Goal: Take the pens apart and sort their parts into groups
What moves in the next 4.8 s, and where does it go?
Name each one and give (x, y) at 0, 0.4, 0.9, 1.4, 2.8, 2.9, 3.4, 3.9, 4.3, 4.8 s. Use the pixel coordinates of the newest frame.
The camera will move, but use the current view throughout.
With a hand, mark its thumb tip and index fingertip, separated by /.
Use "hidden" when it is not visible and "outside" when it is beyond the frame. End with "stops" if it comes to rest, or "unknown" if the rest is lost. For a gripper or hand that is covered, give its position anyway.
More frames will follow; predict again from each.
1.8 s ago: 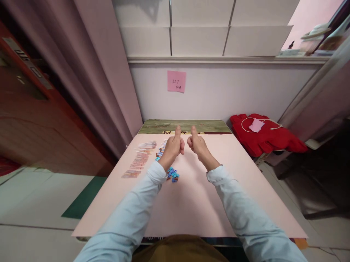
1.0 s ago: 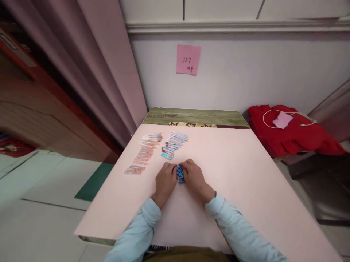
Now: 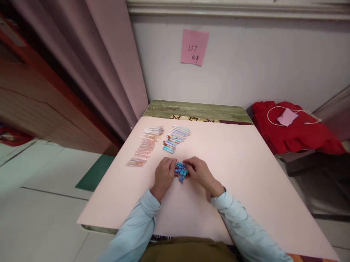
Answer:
left hand: (174, 161)/(179, 162) (181, 186)/(180, 164) (176, 179)/(178, 168) (176, 175)/(175, 165) (157, 131)/(162, 134) (156, 131)/(162, 134) (154, 131)/(161, 134) (164, 135)/(166, 133) (161, 135)/(164, 136) (160, 134)/(163, 135)
right hand: (189, 165)/(184, 163) (184, 183)/(183, 163) (181, 180)/(180, 164) (179, 175)/(182, 163) (191, 139)/(190, 141) (192, 132)/(191, 134) (183, 133)/(182, 135) (182, 138)/(182, 135) (189, 131)/(188, 130) (191, 132)/(190, 132)

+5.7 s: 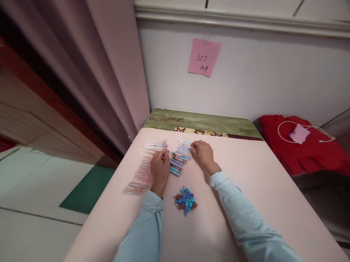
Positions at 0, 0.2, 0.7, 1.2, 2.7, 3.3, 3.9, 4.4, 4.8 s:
slim pale orange pen body: (185, 141) (185, 141) (186, 143) (194, 148) (196, 160) (200, 166) (201, 165) (201, 160) (204, 160)
clear pen cap with brown ends: hidden hidden hidden hidden hidden hidden (177, 154) (192, 160) (196, 158)
left hand: (167, 153)/(170, 153) (167, 153)/(170, 153) (167, 153)/(170, 153) (177, 152)/(177, 150) (177, 152)/(178, 152) (172, 159)/(180, 154) (172, 157)/(176, 155) (195, 161)/(197, 159) (202, 161)/(200, 157)
right hand: (192, 148)/(192, 148) (193, 149)/(193, 148) (193, 150)/(193, 149) (197, 156)/(196, 155) (198, 167)/(194, 167) (205, 170)/(206, 170) (205, 168)/(206, 172) (204, 160)/(200, 156) (208, 162)/(203, 160)

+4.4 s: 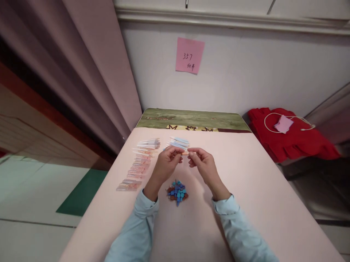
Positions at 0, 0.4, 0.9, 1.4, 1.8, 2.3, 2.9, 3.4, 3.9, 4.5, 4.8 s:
left hand: (183, 155)/(184, 153) (186, 153)/(185, 150) (180, 148)/(180, 151) (180, 149)/(179, 150) (181, 150)/(180, 150) (178, 150)/(177, 151) (176, 152)/(177, 150) (178, 152)/(178, 150) (175, 150)/(177, 149) stops
right hand: (190, 153)/(188, 150) (192, 154)/(189, 153) (189, 152)/(186, 158) (188, 155)/(184, 154) (191, 150)/(193, 157) (193, 151)/(189, 153) (193, 151)/(193, 152) (192, 152)/(191, 157) (194, 151)/(194, 152) (197, 153)/(193, 148) (196, 156)/(193, 148)

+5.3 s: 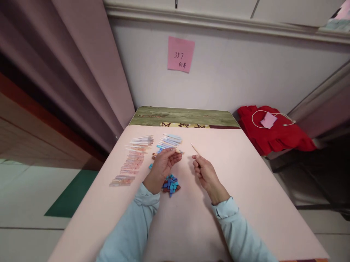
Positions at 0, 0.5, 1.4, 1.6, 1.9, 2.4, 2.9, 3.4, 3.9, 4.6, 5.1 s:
clear pen cap with brown ends: (179, 152) (181, 168) (182, 168) hidden hidden hidden hidden hidden hidden hidden hidden
tiny clear pen part: hidden hidden hidden (192, 166) (189, 168) (186, 168) (181, 169) (187, 170) stops
left hand: (176, 150)/(175, 150) (180, 163)/(176, 162) (177, 165)/(179, 164) (189, 169)/(189, 166) (190, 172)/(190, 172) (189, 172)/(187, 171) (181, 170)/(181, 169) (186, 171)/(184, 170) stops
right hand: (194, 155)/(193, 158) (195, 162)/(196, 163) (197, 163)/(196, 167) (194, 163)/(195, 172) (190, 167)/(192, 175) (199, 164)/(204, 160) (196, 164)/(196, 164) (192, 168)/(192, 166) (191, 169)/(191, 168) (190, 170)/(190, 170) (190, 170)/(189, 171)

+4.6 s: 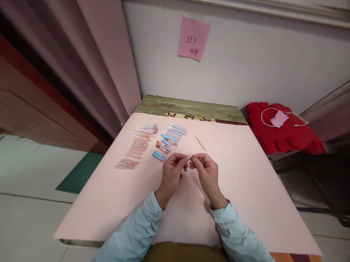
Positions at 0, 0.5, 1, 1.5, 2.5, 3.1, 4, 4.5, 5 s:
tiny clear pen part: (189, 158) (189, 159) (189, 158) (188, 158) (195, 157) (200, 154) (203, 155) (198, 160) (197, 158)
left hand: (188, 158)/(187, 159) (188, 158)/(187, 159) (189, 160)/(188, 161) (187, 159)/(186, 159) (180, 157)/(183, 158) (187, 157)/(189, 156) (188, 158)/(189, 157) stops
right hand: (193, 159)/(193, 158) (193, 158)/(192, 160) (192, 160)/(191, 163) (191, 160)/(191, 159) (195, 157)/(195, 160) (204, 157)/(200, 156) (206, 156)/(209, 152) (203, 162)/(202, 161) (201, 160)/(198, 160)

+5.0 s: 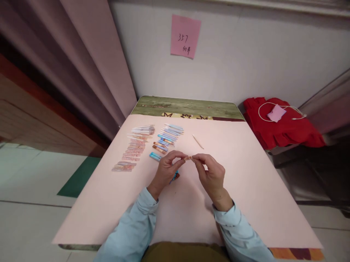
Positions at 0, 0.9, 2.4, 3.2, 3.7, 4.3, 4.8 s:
slim pale orange pen body: (198, 142) (198, 142) (197, 168) (197, 170) (197, 168) (193, 168) (189, 165)
clear pen cap with brown ends: (185, 158) (187, 155) (175, 155) (176, 158) stops
left hand: (184, 160)/(186, 157) (185, 160)/(185, 151) (173, 155)/(174, 156) (178, 158)/(179, 159) (180, 159)/(179, 159) stops
right hand: (196, 159)/(192, 159) (193, 157)/(195, 155) (200, 173)/(202, 169) (198, 173)/(198, 170) (198, 173)/(198, 168) (196, 171)/(196, 169) (195, 169)/(196, 173)

